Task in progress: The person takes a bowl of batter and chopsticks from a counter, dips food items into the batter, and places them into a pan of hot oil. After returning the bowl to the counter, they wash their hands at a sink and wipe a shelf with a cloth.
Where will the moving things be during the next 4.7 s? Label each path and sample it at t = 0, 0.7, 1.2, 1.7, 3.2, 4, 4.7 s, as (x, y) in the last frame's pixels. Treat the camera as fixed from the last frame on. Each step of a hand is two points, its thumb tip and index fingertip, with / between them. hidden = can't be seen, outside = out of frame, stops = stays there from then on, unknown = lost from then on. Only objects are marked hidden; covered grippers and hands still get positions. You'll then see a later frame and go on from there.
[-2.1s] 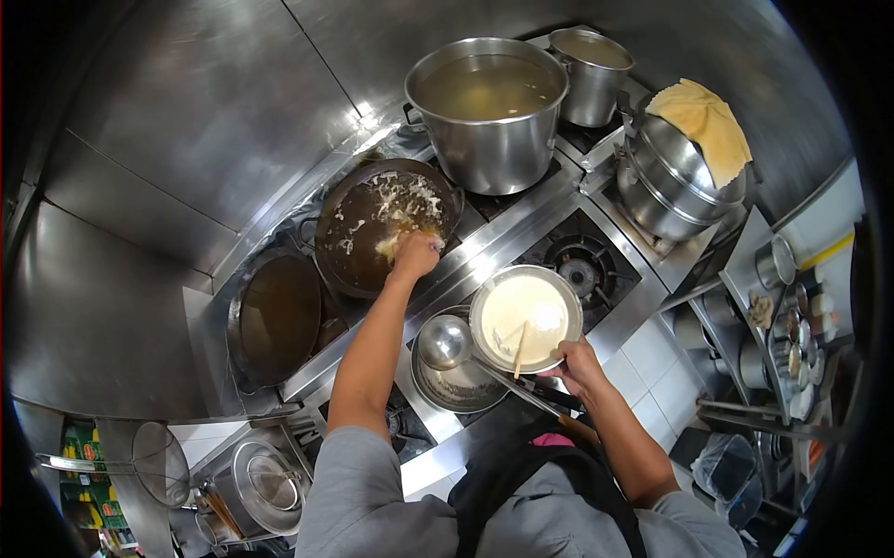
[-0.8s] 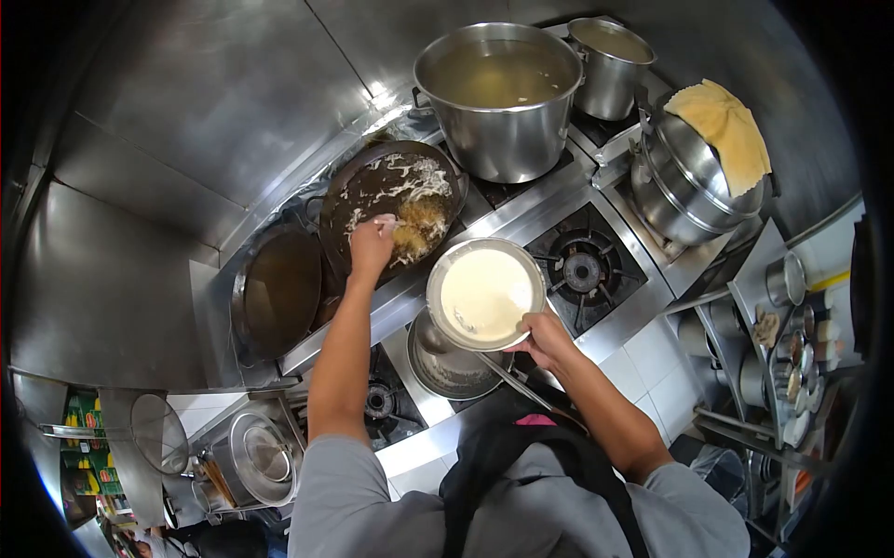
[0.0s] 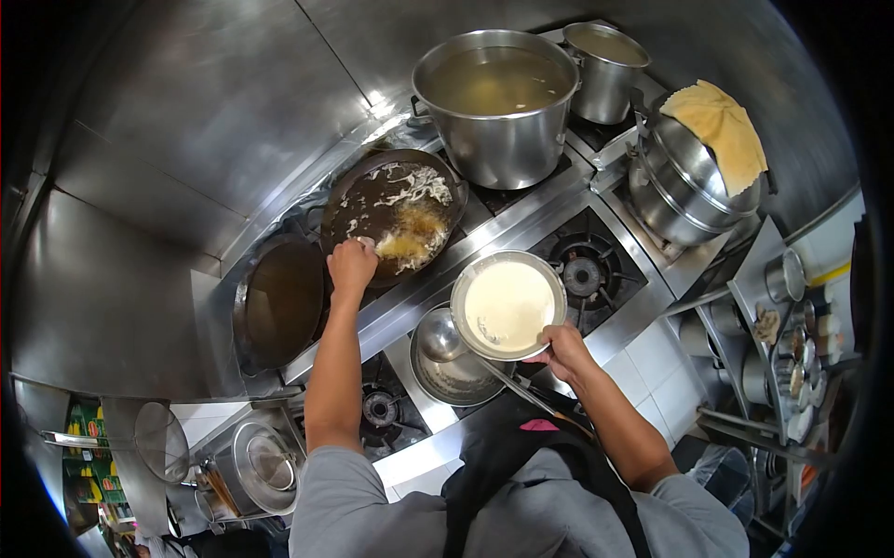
metal bowl of batter: (508, 306) (513, 311) (516, 308) (511, 309) (496, 304) (492, 315) (475, 323)
wooden chopsticks: (366, 243) (404, 218) (384, 222) (377, 233) (511, 305) (539, 292) (518, 297)
left hand: (367, 241)/(367, 242) (405, 216)/(402, 218) (388, 220)/(387, 216) (379, 227)/(379, 227) (508, 307)/(506, 299) (458, 302)/(459, 298) (483, 312)/(475, 306)
right hand: (541, 334)/(539, 302) (544, 340)/(544, 305) (547, 338)/(548, 304) (544, 339)/(546, 301) (529, 332)/(533, 297) (525, 343)/(530, 304) (508, 347)/(510, 308)

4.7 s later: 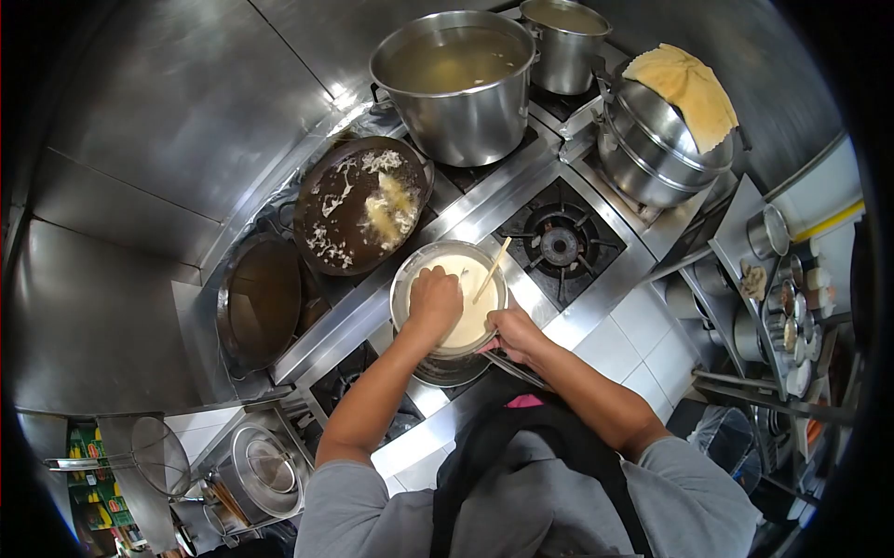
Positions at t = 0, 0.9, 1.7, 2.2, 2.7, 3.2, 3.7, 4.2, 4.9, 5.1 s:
metal bowl of batter: (451, 299) (440, 288) (407, 262) (445, 258) (470, 268) (464, 276) (461, 278) (450, 282) (434, 279) (439, 276)
wooden chopsticks: (492, 269) (479, 259) (447, 232) (487, 234) (511, 248) (504, 255) (503, 255) (490, 257) (348, 222) (341, 200)
battered shrimp: hidden (411, 296) (340, 221) (335, 214) hidden hidden hidden hidden hidden hidden
left hand: (459, 288)/(451, 282) (399, 287)/(402, 277) (306, 197)/(306, 194) (326, 209)/(326, 207) (351, 244)/(353, 245) (364, 261)/(367, 261) (367, 260)/(369, 258) (374, 244)/(381, 243) (348, 222)/(350, 219) (342, 195)/(341, 199)
right hand: (487, 320)/(486, 281) (475, 309)/(475, 273) (443, 279)/(446, 248) (480, 280)/(480, 249) (505, 292)/(500, 266) (500, 300)/(494, 271) (498, 302)/(494, 270) (485, 304)/(485, 271) (467, 299)/(468, 266) (474, 298)/(478, 262)

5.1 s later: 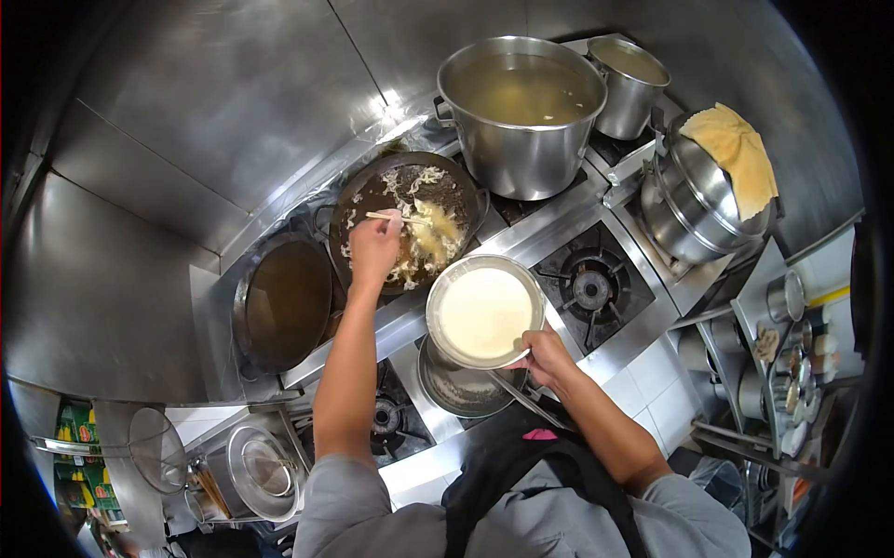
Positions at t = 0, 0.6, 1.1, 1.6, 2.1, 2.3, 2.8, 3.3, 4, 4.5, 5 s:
metal bowl of batter: (485, 311) (502, 315) (495, 322) (499, 323) stops
wooden chopsticks: (395, 218) (398, 210) (410, 216) (407, 204) (396, 203) (385, 212) (393, 238) (366, 248) (389, 215) (418, 213) (378, 215)
left hand: (398, 213)/(394, 216) (404, 207)/(403, 205) (416, 217)/(417, 211) (411, 204)/(409, 201) (402, 204)/(400, 202) (387, 208)/(384, 210) (395, 242)/(392, 240) (365, 245)/(364, 244) (393, 213)/(392, 212) (422, 214)/(422, 214) (381, 212)/(380, 209)
right hand: (519, 339)/(524, 302) (536, 344)/(536, 308) (531, 350)/(531, 315) (533, 351)/(533, 315) stops

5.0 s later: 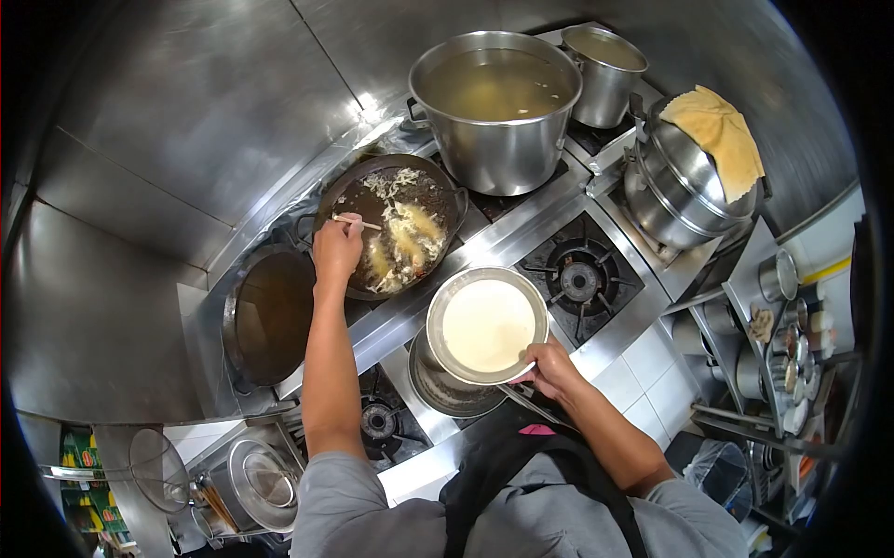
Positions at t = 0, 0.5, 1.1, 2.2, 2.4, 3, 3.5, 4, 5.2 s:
wooden chopsticks: (356, 222) (381, 227) (380, 213) (367, 231) (384, 226) (362, 238) (359, 236) (379, 228) (354, 243)
left hand: (358, 219)/(358, 216) (388, 226)/(388, 222) (385, 214)/(385, 211) (367, 229)/(366, 227) (387, 226)/(388, 222) (365, 234)/(365, 233) (364, 233)/(363, 230) (385, 228)/(386, 223) (355, 240)/(358, 238)

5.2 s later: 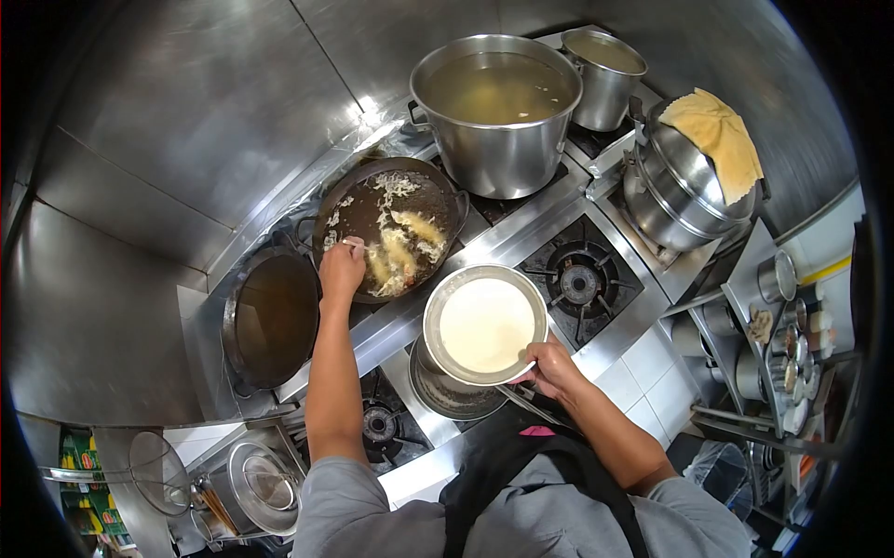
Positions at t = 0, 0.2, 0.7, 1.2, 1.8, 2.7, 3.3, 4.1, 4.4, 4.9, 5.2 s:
metal bowl of batter: (485, 325) (484, 322) (466, 299) (462, 284) (491, 291) (515, 299) (558, 310) (565, 302) (545, 298) (527, 294) (519, 294)
wooden chopsticks: (355, 246) (347, 243) (475, 315) (466, 328) (492, 329) (511, 336) (548, 343) (557, 333) (540, 329) (521, 327) (514, 328)
left hand: (356, 243)/(360, 241) (345, 241)/(348, 237) (457, 325)/(471, 310) (441, 290)/(449, 271) (419, 221)/(424, 215) (404, 212)/(406, 209) (388, 199)/(393, 198) (395, 204)/(398, 205) (414, 206)/(415, 204) (399, 209)/(397, 206) (393, 200)/(390, 198)
right hand: (525, 353)/(524, 315) (525, 352)/(520, 314) (505, 325)/(506, 288) (498, 310)/(500, 273) (526, 319)/(527, 284) (548, 329)/(549, 296) (579, 342)/(582, 313) (592, 337)/(593, 306) (576, 332)/(577, 299) (559, 325)/(556, 299) (552, 324)/(549, 296)

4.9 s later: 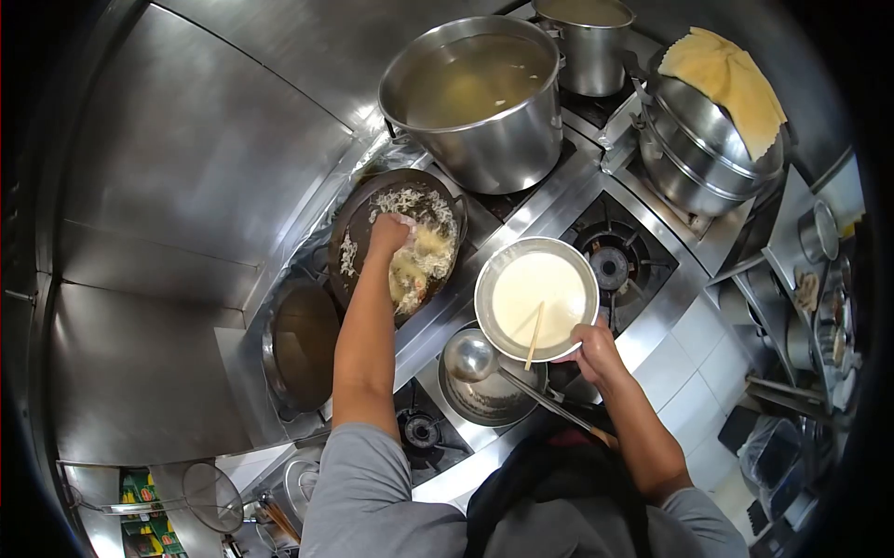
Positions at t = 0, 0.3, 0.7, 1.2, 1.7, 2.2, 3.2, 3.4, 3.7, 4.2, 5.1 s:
metal bowl of batter: (536, 300) (527, 302) (513, 302) (473, 295) (468, 292) (505, 293) (500, 297) (499, 298) (498, 298) (495, 299) (444, 297)
wooden chopsticks: (534, 336) (525, 338) (513, 339) (478, 329) (474, 329) (509, 332) (503, 335) (503, 336) (501, 337) (498, 336) (450, 332)
left hand: (404, 223)/(403, 220) (396, 216)/(395, 214) (394, 211)/(394, 206) (469, 314)/(474, 294) (387, 264)/(391, 244) (392, 256)/(394, 245) (389, 245)/(390, 238) (382, 240)/(384, 234) (374, 236)/(373, 232) (388, 247)/(394, 243) (378, 282)/(382, 262)
right hand: (573, 331)/(571, 299) (564, 332)/(562, 298) (549, 334)/(552, 290) (509, 322)/(515, 278) (506, 321)/(507, 278) (542, 325)/(545, 283) (538, 329)/(544, 284) (539, 329)/(542, 285) (538, 330)/(537, 290) (535, 329)/(534, 290) (482, 321)/(485, 278)

